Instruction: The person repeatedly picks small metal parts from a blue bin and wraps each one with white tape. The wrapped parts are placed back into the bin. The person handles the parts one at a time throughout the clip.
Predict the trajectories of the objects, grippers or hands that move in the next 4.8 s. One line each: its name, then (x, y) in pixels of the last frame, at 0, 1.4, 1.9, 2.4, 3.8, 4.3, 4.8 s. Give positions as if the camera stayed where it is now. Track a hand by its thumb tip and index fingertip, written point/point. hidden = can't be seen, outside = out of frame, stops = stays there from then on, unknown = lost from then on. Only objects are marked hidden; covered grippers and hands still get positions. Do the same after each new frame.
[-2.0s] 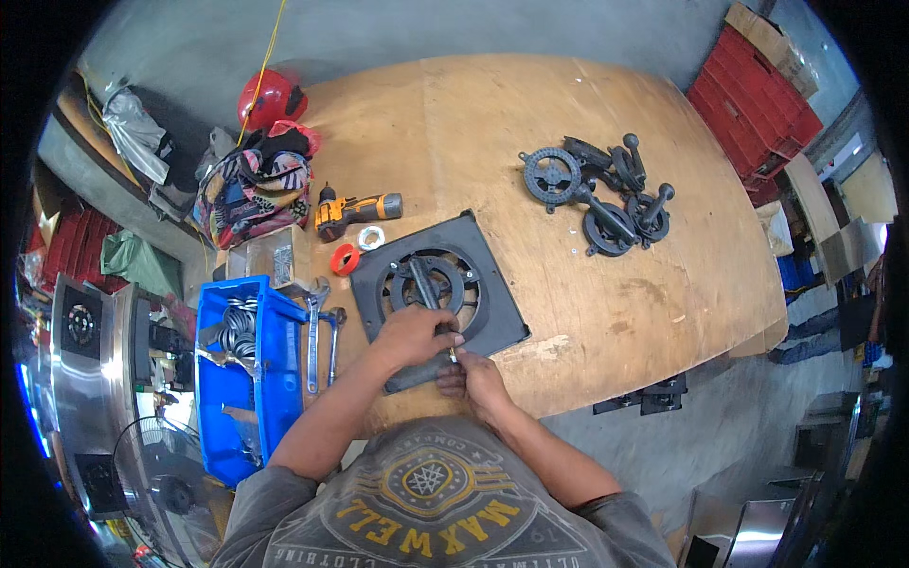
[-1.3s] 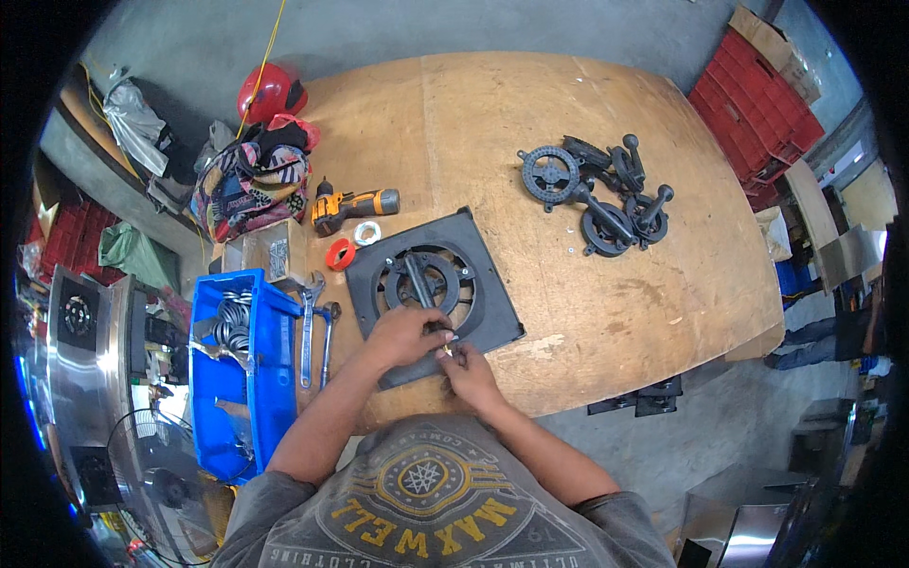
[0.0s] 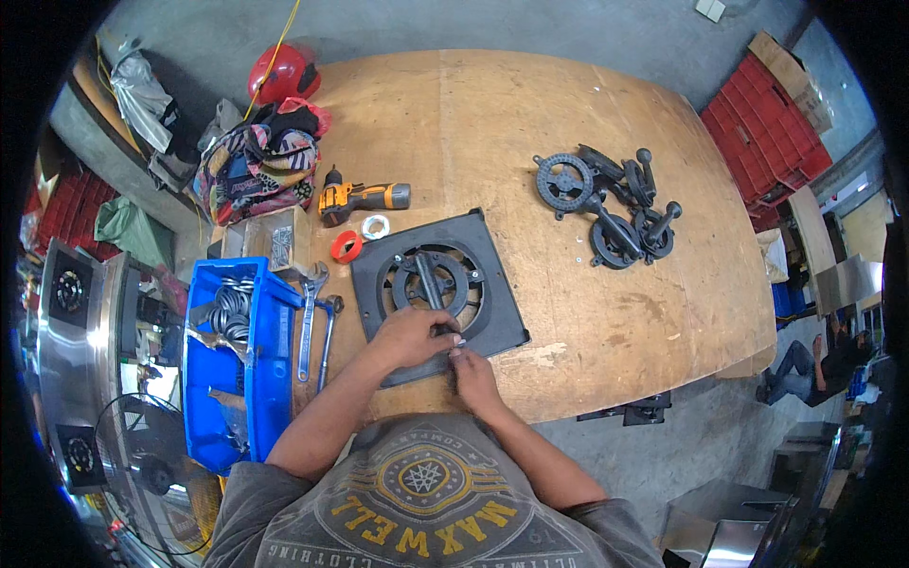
right hand: (453, 352)/(451, 362) (461, 347)/(447, 356) (456, 350)/(445, 361) (460, 348)/(445, 357) (459, 348)/(450, 360) (466, 351)/(469, 352) (460, 350)/(454, 363)

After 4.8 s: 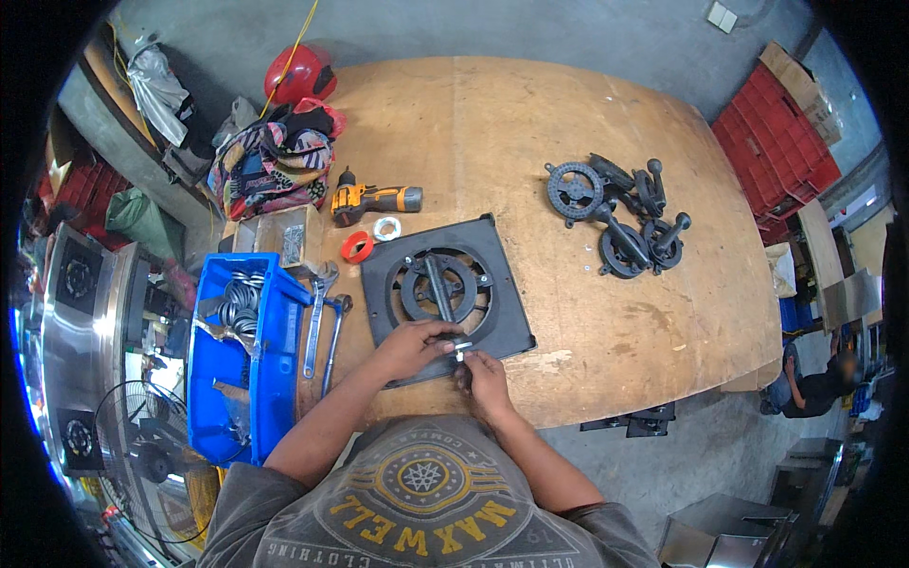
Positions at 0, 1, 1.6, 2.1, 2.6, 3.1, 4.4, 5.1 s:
black square burner plate assembly: (446, 297) (447, 297) (446, 297) (448, 296) (448, 296) (447, 296) (444, 295) (500, 328)
left hand: (450, 348)/(457, 329) (448, 348)/(457, 329) (450, 347)/(457, 329) (449, 348)/(455, 330) (447, 347)/(454, 330) (447, 347)/(454, 330) (442, 344)/(445, 323) (386, 409)/(384, 397)
right hand: (466, 354)/(460, 366) (461, 354)/(446, 364) (453, 360)/(464, 362) (452, 357)/(459, 360) (448, 356)/(455, 359) (462, 350)/(445, 363) (462, 361)/(451, 368) (523, 332)/(523, 294)

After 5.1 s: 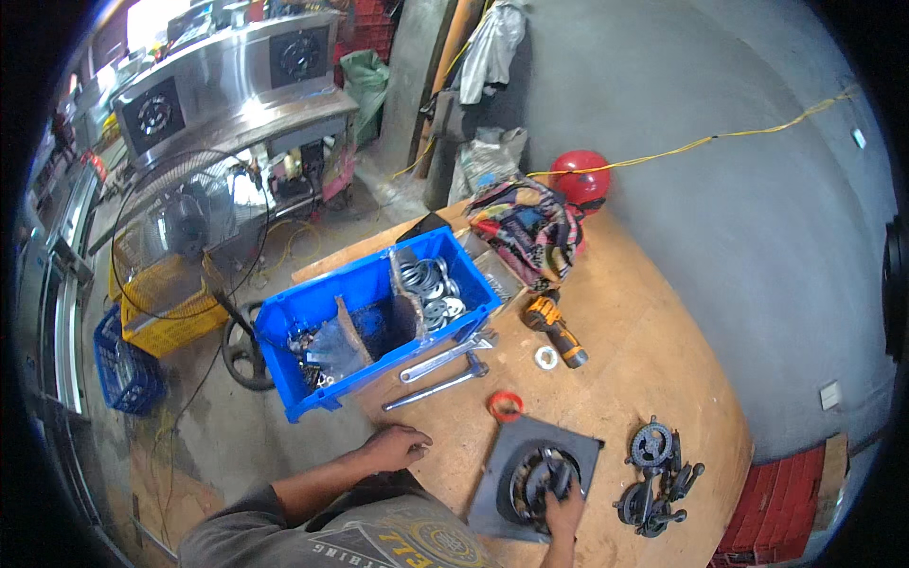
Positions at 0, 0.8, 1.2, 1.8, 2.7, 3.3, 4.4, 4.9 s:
black square burner plate assembly: (537, 480) outside outside outside hidden hidden hidden hidden
red tape spool cover ring: (504, 406) (545, 514) (556, 500) stops
clear plastic bag: (335, 345) (335, 345) (335, 345) (335, 345) (335, 345) (335, 345) (366, 333) (372, 323)
left hand: (425, 454)/(429, 444) (527, 518)/(541, 505) (579, 527)/(598, 517) outside outside (302, 348)/(302, 330) (325, 343)/(341, 319) (329, 361)/(346, 341)
right hand: (548, 495)/(571, 475) outside outside outside outside/(524, 565) (484, 541)/(485, 534) (371, 341)/(380, 324) (368, 352)/(384, 337)

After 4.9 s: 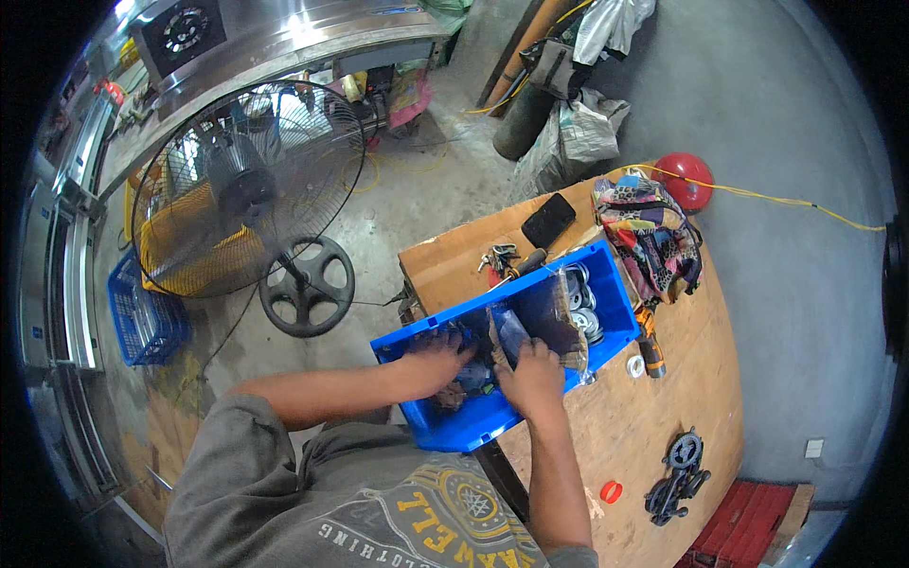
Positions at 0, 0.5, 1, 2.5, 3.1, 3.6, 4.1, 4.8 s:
clear plastic bag: (511, 334) (541, 322) stops
large bunch of shiny metal brackets: (473, 376) (459, 379) (465, 373) (475, 358) (526, 358) (543, 364) (560, 404) (554, 418)
small bunch of shiny metal brackets: hidden hidden hidden hidden hidden hidden (467, 371) (492, 336)
left hand: (449, 366)/(467, 342) (434, 373)/(433, 362) (441, 370)/(443, 360) (448, 386)/(452, 349) (493, 394)/(506, 384) (510, 396)/(540, 351) (437, 385)/(483, 363) (484, 368)/(499, 319)
right hand: (505, 367)/(519, 348) (465, 357)/(467, 350) (457, 352)/(467, 338) (485, 374)/(492, 343) (524, 379)/(526, 341) (553, 384)/(550, 343) (575, 427)/(561, 386) (570, 440)/(556, 403)

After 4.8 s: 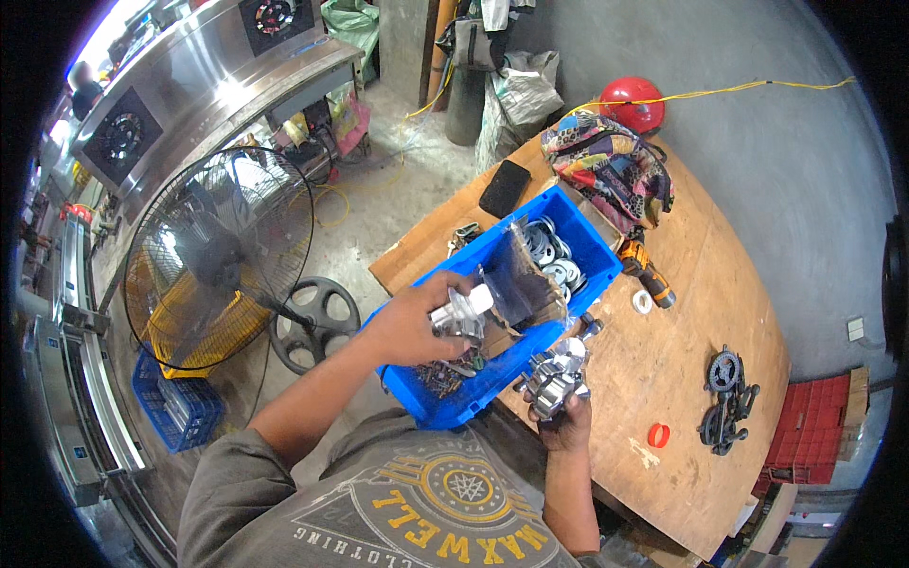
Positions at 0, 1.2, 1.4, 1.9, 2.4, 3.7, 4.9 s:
large bunch of shiny metal brackets: (555, 378) outside (533, 551) (507, 440) (495, 408) (469, 301) hidden
small bunch of shiny metal brackets: (460, 314) outside outside hidden hidden hidden hidden
left hand: (462, 348)/(462, 296) outside outside/(538, 561) (506, 445)/(508, 427) (493, 421)/(493, 402) (464, 307)/(458, 291) (445, 348)/(447, 332)
right hand: (575, 396)/(556, 362) outside/(522, 559) (538, 549)/(523, 543) (513, 437)/(503, 434) (502, 405)/(495, 399) (472, 311)/(483, 299) (465, 408)/(475, 395)

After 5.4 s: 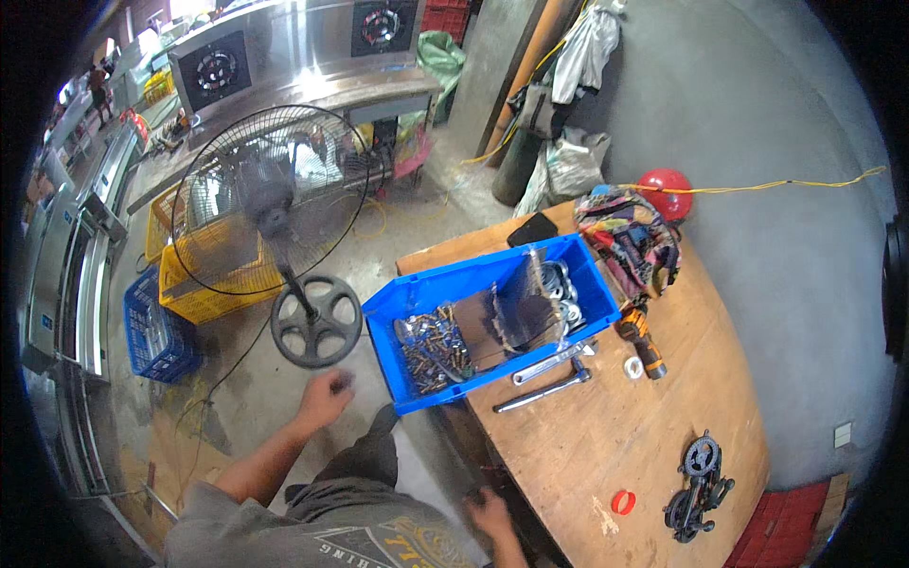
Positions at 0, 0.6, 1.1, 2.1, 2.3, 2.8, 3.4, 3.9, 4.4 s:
white thread tape roll: (633, 366) (633, 366) (633, 366) (629, 367) (635, 372) (669, 461) (666, 464) (662, 468) (652, 473)
small brass fitting: hidden hidden hidden (543, 435) (561, 432) (648, 455) (619, 468) (626, 458) (631, 448)
left hand: (350, 392)/(349, 381) (427, 352)/(433, 345) (422, 336)/(421, 337) (546, 441)/(544, 430) (563, 436)/(562, 422) (651, 465)/(656, 450) (619, 477)/(635, 455) (622, 472)/(629, 456) (633, 456)/(630, 446)
right hand: (465, 501)/(477, 490) (533, 467)/(541, 460) (609, 514)/(615, 511) (622, 382)/(625, 366) (617, 380)/(625, 368) (624, 468)/(642, 460) (619, 475)/(647, 456) (619, 484)/(629, 471) (618, 476)/(624, 454)

